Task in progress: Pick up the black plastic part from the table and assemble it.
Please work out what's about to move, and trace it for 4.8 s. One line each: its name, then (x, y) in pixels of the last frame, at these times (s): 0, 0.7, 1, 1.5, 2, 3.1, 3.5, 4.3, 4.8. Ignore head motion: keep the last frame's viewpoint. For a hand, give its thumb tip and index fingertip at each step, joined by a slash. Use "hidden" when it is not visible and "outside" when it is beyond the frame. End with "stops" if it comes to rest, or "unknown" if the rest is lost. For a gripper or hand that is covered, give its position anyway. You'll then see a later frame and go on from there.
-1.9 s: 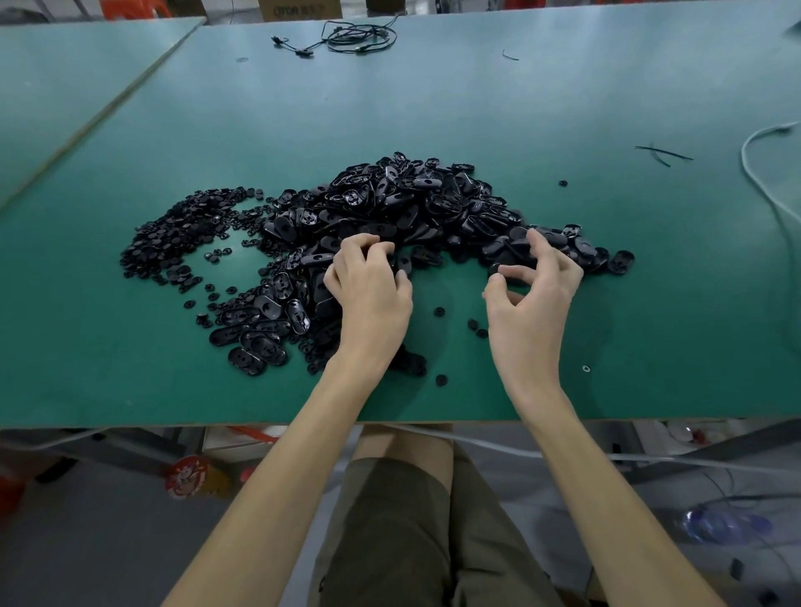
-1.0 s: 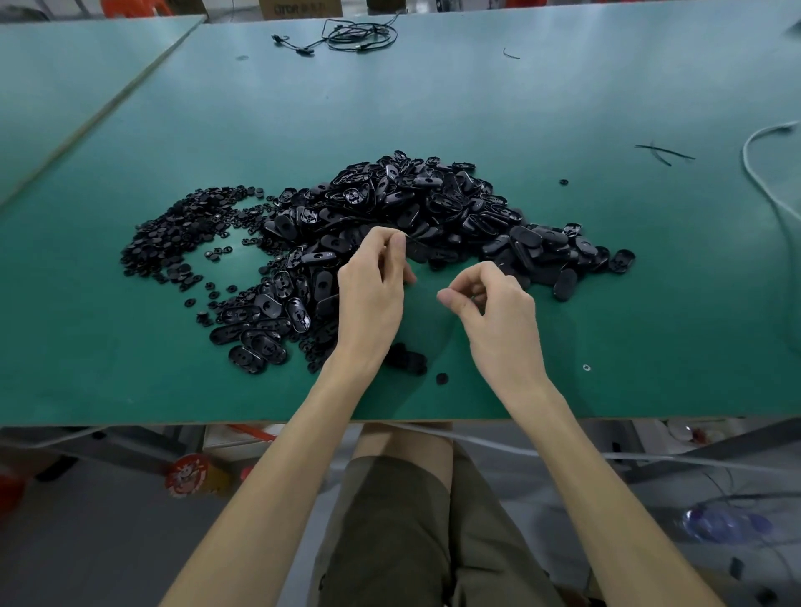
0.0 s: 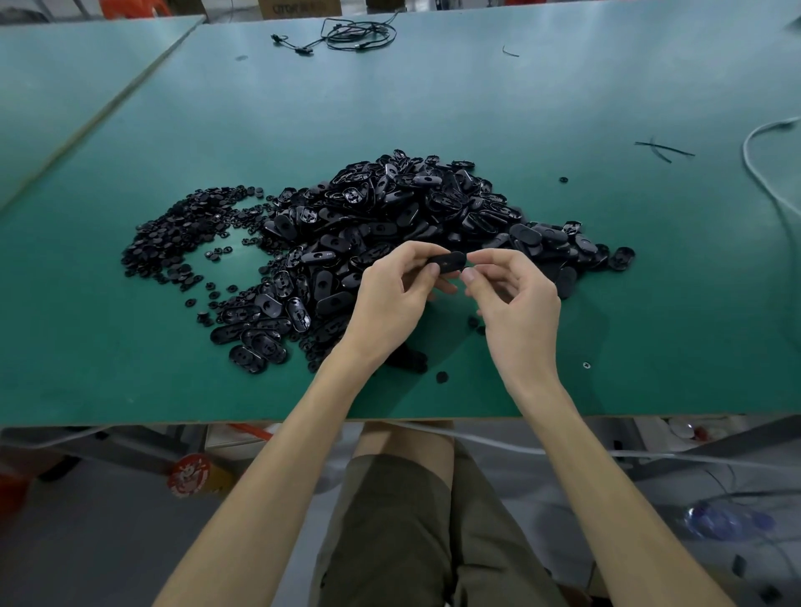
left hand: (429, 271)/(443, 260) (446, 274)/(448, 264) (448, 269)/(451, 265) (446, 281)/(456, 257) (437, 265)/(431, 264) (445, 280)/(449, 261) stops

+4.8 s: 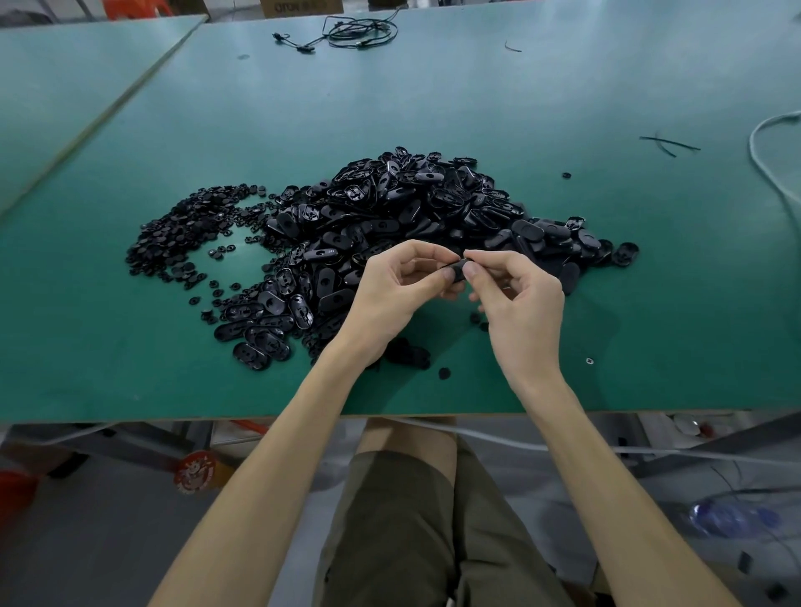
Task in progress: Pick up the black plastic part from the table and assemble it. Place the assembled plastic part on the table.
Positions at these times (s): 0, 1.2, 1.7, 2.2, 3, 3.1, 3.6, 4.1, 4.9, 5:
black oval plastic part: (458, 267) (460, 269) (453, 274) (457, 266) (514, 267) (513, 268) (513, 270) (513, 270) hidden hidden
black oval plastic part: hidden hidden hidden hidden hidden hidden hidden (393, 238) (440, 259) (444, 262)
left hand: (446, 277)/(449, 265) (450, 274)/(457, 266) (444, 280)/(448, 271) (448, 275)/(451, 265) (400, 261)/(410, 223) (399, 268)/(413, 230) (404, 260)/(408, 260) (384, 231)/(400, 229) (438, 275)/(443, 255) (440, 276)/(445, 256)
right hand: (471, 268)/(467, 255) (473, 264)/(469, 256) (460, 275)/(456, 262) (469, 269)/(458, 250) (504, 268)/(537, 222) (497, 269)/(514, 230) (417, 304)/(426, 295) (401, 338)/(400, 331) (465, 264)/(468, 261) (467, 263)/(465, 262)

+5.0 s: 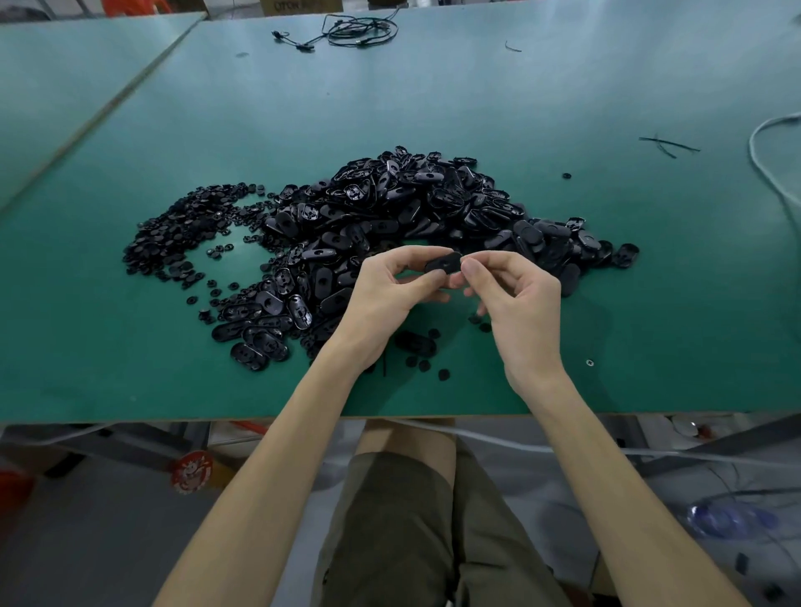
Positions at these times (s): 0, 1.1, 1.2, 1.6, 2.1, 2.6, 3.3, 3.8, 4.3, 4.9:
black oval plastic part: (444, 263) (457, 264) (457, 265) (454, 265) (445, 259) (453, 268) (447, 275) (449, 275) (512, 236) (508, 243)
left hand: (439, 277)/(445, 256) (448, 273)/(455, 256) (449, 273)/(454, 257) (444, 271)/(449, 255) (432, 271)/(435, 262) (447, 281)/(447, 268) (437, 283)/(442, 274) (447, 277)/(445, 268) (359, 265)/(359, 218) (390, 253)/(395, 237)
right hand: (467, 263)/(465, 262) (470, 268)/(471, 262) (470, 268)/(471, 266) (468, 272)/(462, 259) (452, 281)/(436, 257) (463, 271)/(463, 259) (455, 280)/(455, 268) (464, 278)/(449, 268) (501, 268)/(520, 225) (421, 312)/(421, 298)

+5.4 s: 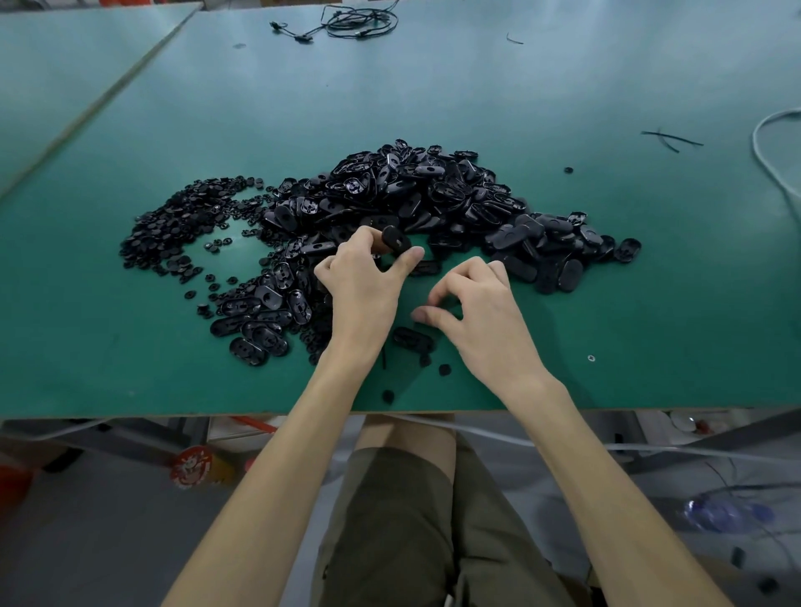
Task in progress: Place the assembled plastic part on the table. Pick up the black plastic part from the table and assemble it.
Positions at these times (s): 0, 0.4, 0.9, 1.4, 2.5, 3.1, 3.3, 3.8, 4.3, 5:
black oval plastic part: (396, 240) (411, 237) (429, 244) (440, 242) (457, 250) (453, 249) (448, 246) (440, 252) (447, 253) (456, 260)
small black round insert: (447, 310) (457, 294) (471, 273) hidden hidden hidden hidden hidden hidden hidden
left hand: (419, 242)/(397, 250) (423, 243)/(417, 255) (439, 252)/(435, 268) (440, 261)/(439, 242) (455, 270)/(450, 249) (449, 267)/(450, 235) (441, 261)/(453, 227) (438, 246)/(436, 248) (435, 254)/(444, 236) (445, 264)/(450, 252)
right hand: (414, 311)/(432, 308) (436, 278)/(449, 289) (476, 250)/(461, 269) (469, 263)/(474, 255) (471, 260)/(478, 253) (470, 261)/(477, 255) (468, 264)/(472, 252) (462, 268)/(466, 256) (461, 265)/(468, 257) (460, 269)/(467, 264)

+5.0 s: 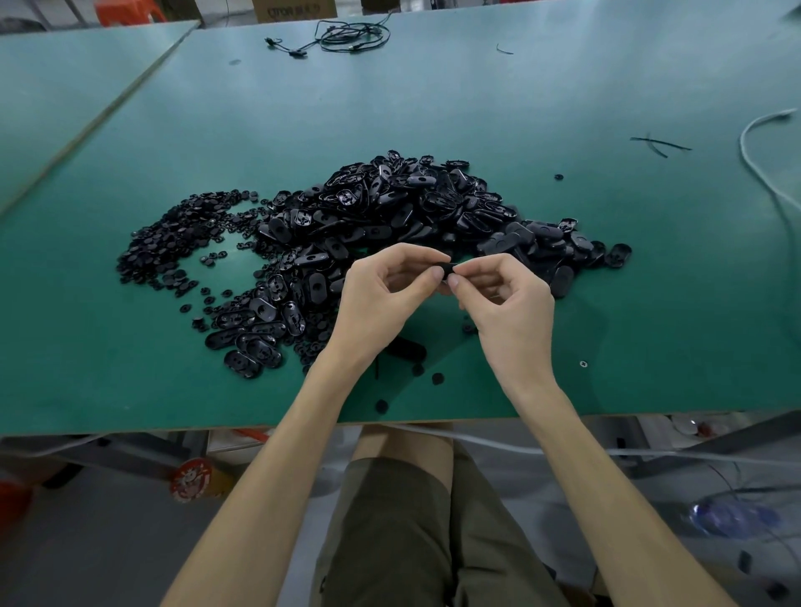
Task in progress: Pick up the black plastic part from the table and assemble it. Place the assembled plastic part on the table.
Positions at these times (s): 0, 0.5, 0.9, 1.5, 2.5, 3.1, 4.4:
left hand: (436, 273)/(441, 261) (435, 272)/(446, 259) (441, 278)/(443, 269) (440, 282)/(441, 271) (428, 271)/(433, 253) (422, 274)/(423, 272) (402, 263)/(410, 246)
right hand: (451, 278)/(457, 273) (445, 278)/(463, 268) (453, 279)/(457, 268) (457, 276)/(454, 262) (466, 274)/(453, 259) (490, 270)/(487, 250) (447, 299)/(458, 291)

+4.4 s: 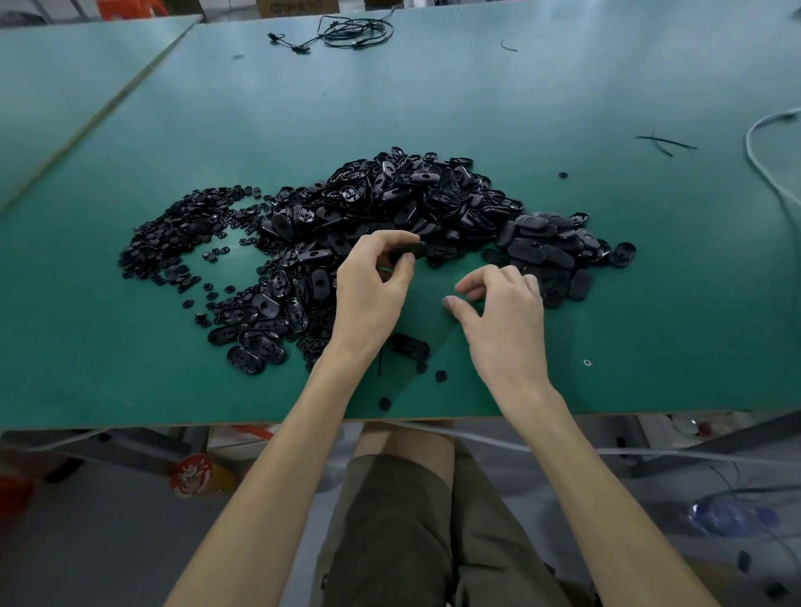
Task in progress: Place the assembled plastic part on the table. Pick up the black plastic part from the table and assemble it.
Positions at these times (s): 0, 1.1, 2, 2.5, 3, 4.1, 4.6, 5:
black oval plastic part: (407, 250) (364, 179) (392, 188) (418, 219) (423, 225) (427, 224) (443, 235) (443, 243)
left hand: (406, 260)/(414, 243) (370, 194)/(377, 180) (389, 206)/(392, 184) (410, 227)/(418, 205) (413, 236)/(426, 207) (416, 223)/(420, 222) (429, 229)/(432, 236) (433, 235)/(436, 240)
right hand: (450, 297)/(462, 289) (352, 336)/(374, 313) (413, 253)/(395, 257) (440, 246)/(432, 232) (448, 247)/(445, 229) (443, 246)/(446, 237) (450, 244)/(453, 238) (451, 246)/(453, 239)

